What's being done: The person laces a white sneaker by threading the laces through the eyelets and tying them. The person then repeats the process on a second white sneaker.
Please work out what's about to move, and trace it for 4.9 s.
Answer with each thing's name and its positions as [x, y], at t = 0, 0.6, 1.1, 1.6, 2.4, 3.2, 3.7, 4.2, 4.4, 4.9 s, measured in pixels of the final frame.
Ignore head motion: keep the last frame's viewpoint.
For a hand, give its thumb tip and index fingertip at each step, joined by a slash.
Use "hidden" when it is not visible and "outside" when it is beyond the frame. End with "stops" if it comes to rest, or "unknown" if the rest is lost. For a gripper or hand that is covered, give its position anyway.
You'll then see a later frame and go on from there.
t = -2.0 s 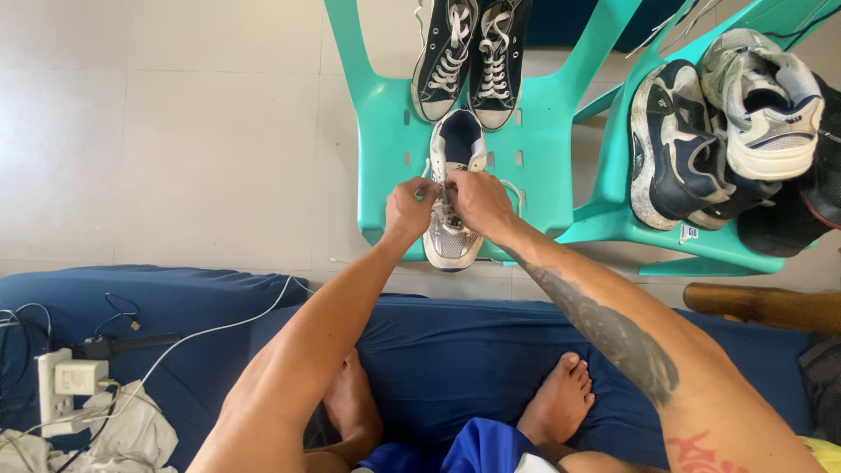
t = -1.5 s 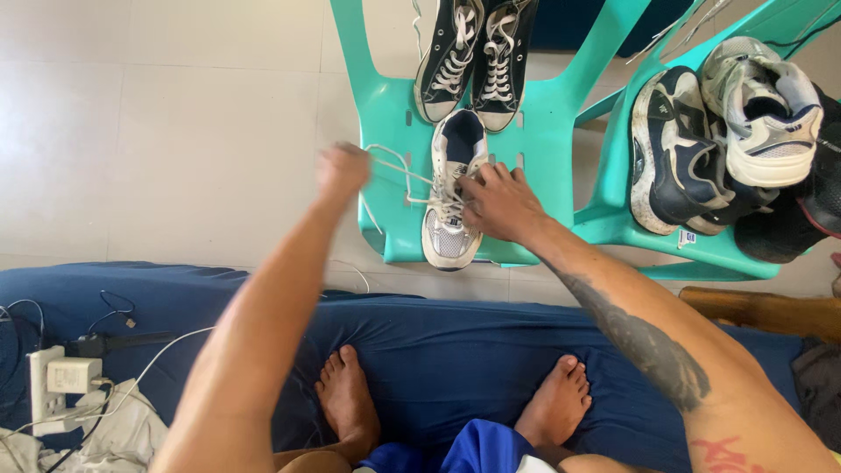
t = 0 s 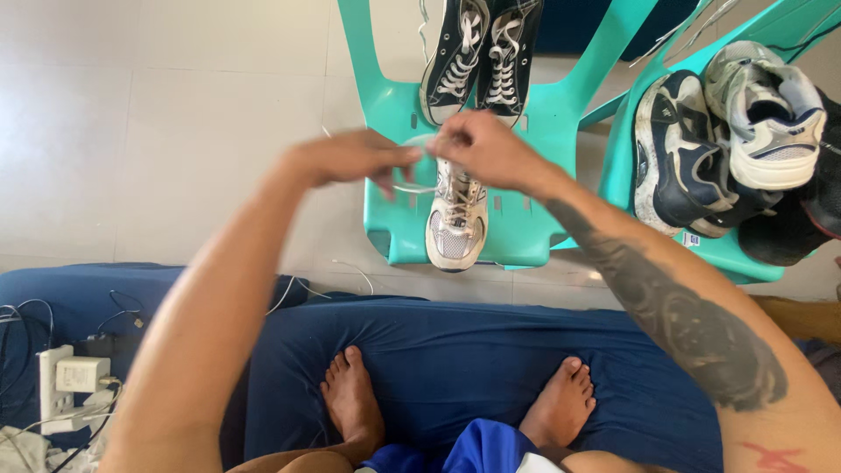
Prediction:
white shoelace: [443, 177] [463, 167] [451, 136] [427, 178] [434, 189] [457, 200] stops
left hand: [411, 156]/[403, 178] [353, 118]/[353, 153] [427, 17]/[446, 34] [464, 19]/[475, 45] [456, 119]/[450, 116] [457, 179]/[464, 176] [457, 179]/[459, 178] [459, 183]/[463, 182] stops
right hand: [433, 148]/[444, 156] [472, 113]/[466, 131] [453, 117]/[447, 118] [466, 172]/[491, 184] [478, 172]/[491, 181] [475, 175]/[487, 182] [475, 176]/[486, 180] [474, 175]/[485, 181] [474, 189]/[484, 193] [476, 198]/[480, 196]

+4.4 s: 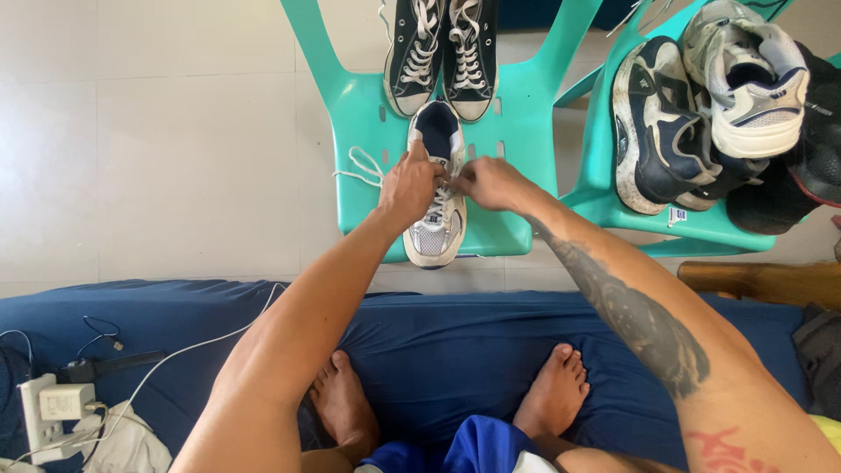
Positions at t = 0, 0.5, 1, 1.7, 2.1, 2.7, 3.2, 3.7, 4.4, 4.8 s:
white shoelace: [440, 194] [441, 194] [441, 194] [443, 188] [491, 162] [473, 181] [455, 188] [443, 192] stops
left hand: [439, 180]/[444, 178] [438, 176]/[444, 174] [437, 186]/[443, 185] [371, 149]/[382, 140] [403, 178]/[408, 150] [356, 182]/[348, 195] [300, 184]/[312, 189] [295, 105]/[275, 73] [443, 160]/[413, 159] [428, 162]/[409, 163]
right hand: [454, 183]/[465, 186] [456, 192]/[461, 189] [456, 190]/[459, 188] [536, 155]/[543, 157] [638, 81]/[641, 85] outside/[762, 12] [713, 101]/[716, 112] [584, 58]/[586, 58] [451, 177]/[452, 175] [443, 174]/[442, 172]

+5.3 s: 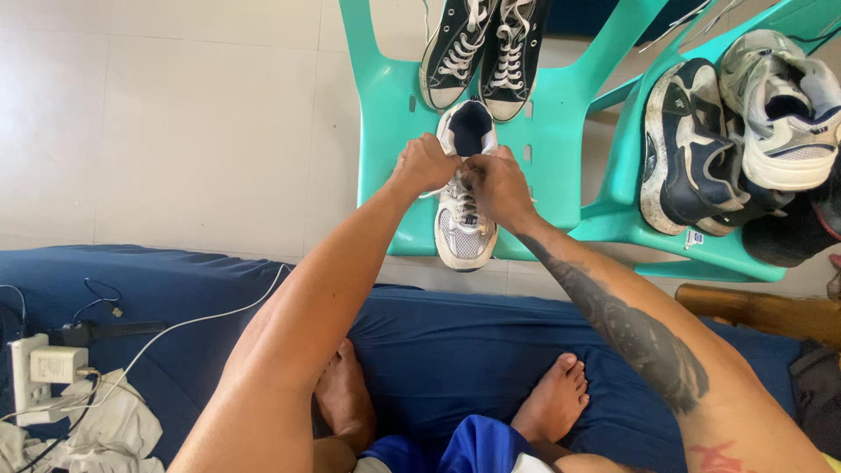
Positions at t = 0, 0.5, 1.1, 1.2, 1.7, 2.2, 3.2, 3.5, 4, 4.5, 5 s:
white shoelace: [463, 194] [462, 189] [427, 162] [427, 160] [424, 164] [416, 166] [437, 160] [449, 172] [474, 192] stops
left hand: [458, 158]/[434, 157] [452, 174]/[448, 173] [275, 112]/[277, 103] [243, 107]/[241, 102] [239, 106]/[235, 108] [349, 155]/[330, 156] outside [463, 93]/[467, 89] [467, 163]/[477, 163] [478, 174]/[484, 171] [478, 165]/[493, 143]
right hand: [467, 174]/[465, 169] [471, 179]/[464, 168] [480, 189]/[486, 151] [481, 189]/[487, 151] [476, 189]/[477, 160] [437, 200]/[447, 198] [480, 131]/[497, 125] [481, 158]/[507, 171] [500, 158]/[509, 170] [497, 157]/[508, 172] [493, 181]/[498, 187]

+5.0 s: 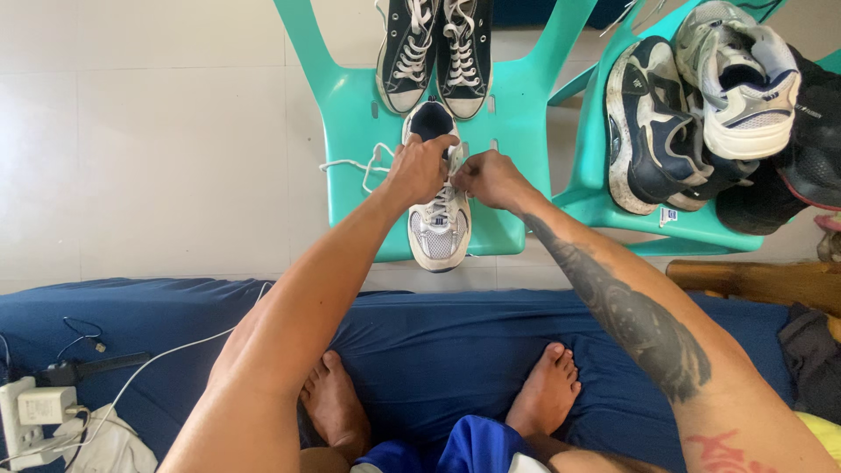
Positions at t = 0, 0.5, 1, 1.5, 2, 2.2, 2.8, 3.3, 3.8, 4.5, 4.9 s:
white sneaker with navy lining: [436, 189] [438, 188] [441, 191] [441, 191] [441, 191] [441, 191] [419, 217] [420, 231] [424, 227] [418, 227] [417, 229]
white shoelace: [443, 194] [445, 191] [440, 178] [472, 170] [453, 182] [432, 202] [426, 211] [423, 218] [445, 211] [417, 221] [416, 222]
left hand: [440, 167]/[453, 142] [440, 159]/[450, 137] [371, 197]/[383, 151] [383, 178]/[376, 176] [323, 135]/[308, 143] [279, 118]/[266, 139] [182, 176]/[177, 187] [227, 113]/[220, 125] [436, 196]/[401, 190] [410, 205]/[405, 204] [399, 197]/[397, 190]
right hand: [456, 180]/[463, 185] [463, 174]/[470, 181] [518, 160]/[525, 160] [628, 102]/[639, 105] [614, 34]/[603, 39] [642, 1]/[625, 21] [666, 127]/[666, 145] [607, 78]/[597, 86] [455, 178]/[449, 169] [419, 198]/[419, 195] [419, 197]/[419, 189]

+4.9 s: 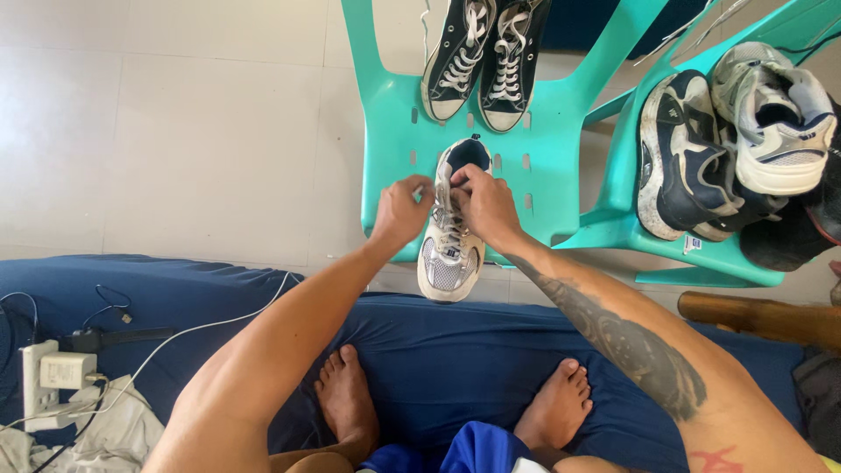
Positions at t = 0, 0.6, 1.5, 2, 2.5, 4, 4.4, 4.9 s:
white shoelace: [447, 217] [429, 196] [418, 196] [432, 194] [384, 179] [451, 215] stops
left hand: [433, 191]/[430, 184] [390, 175]/[390, 171] [379, 188]/[377, 184] [397, 189]/[387, 191] [241, 121]/[227, 140] [462, 186]/[467, 187] stops
right hand: [454, 192]/[454, 184] [459, 208]/[455, 181] [462, 225]/[459, 187] [501, 204]/[477, 177] stops

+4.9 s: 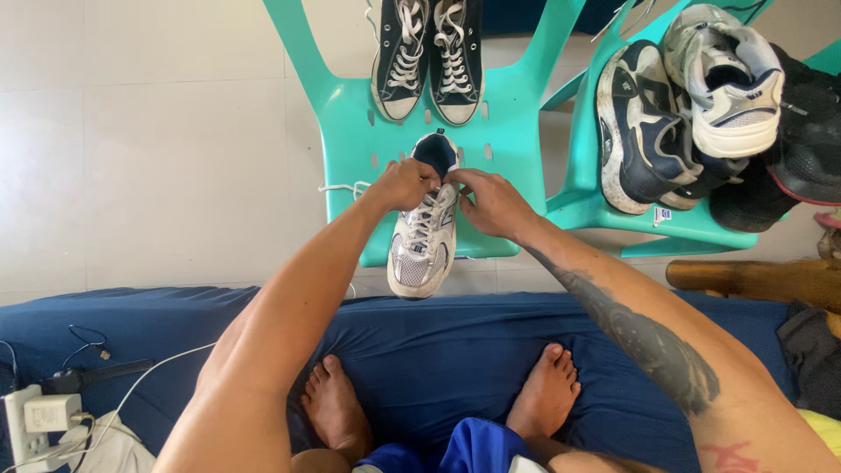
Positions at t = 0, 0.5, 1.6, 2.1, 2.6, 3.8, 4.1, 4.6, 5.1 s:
white sneaker with navy lining: [426, 218] [424, 216] [435, 213] [426, 203] [410, 258] [410, 258] [404, 250] [390, 259] [379, 264]
white shoelace: [424, 214] [426, 211] [418, 185] [440, 172] [427, 188] [420, 169] [415, 150] [392, 153] [387, 150]
left hand: [435, 183]/[435, 188] [438, 186]/[440, 186] [347, 183]/[345, 182] [309, 178]/[304, 178] [306, 94]/[293, 96] [458, 88]/[450, 71] [448, 66]/[442, 54] [400, 25]/[374, 22] [401, 42]/[393, 29]
right hand: [462, 201]/[446, 179] [449, 199]/[454, 188] [490, 203]/[495, 198] [644, 191]/[648, 191] [587, 47]/[593, 42] [467, 78]/[472, 69] [468, 48]/[481, 44] [513, 67]/[527, 68] [519, 83]/[527, 81]

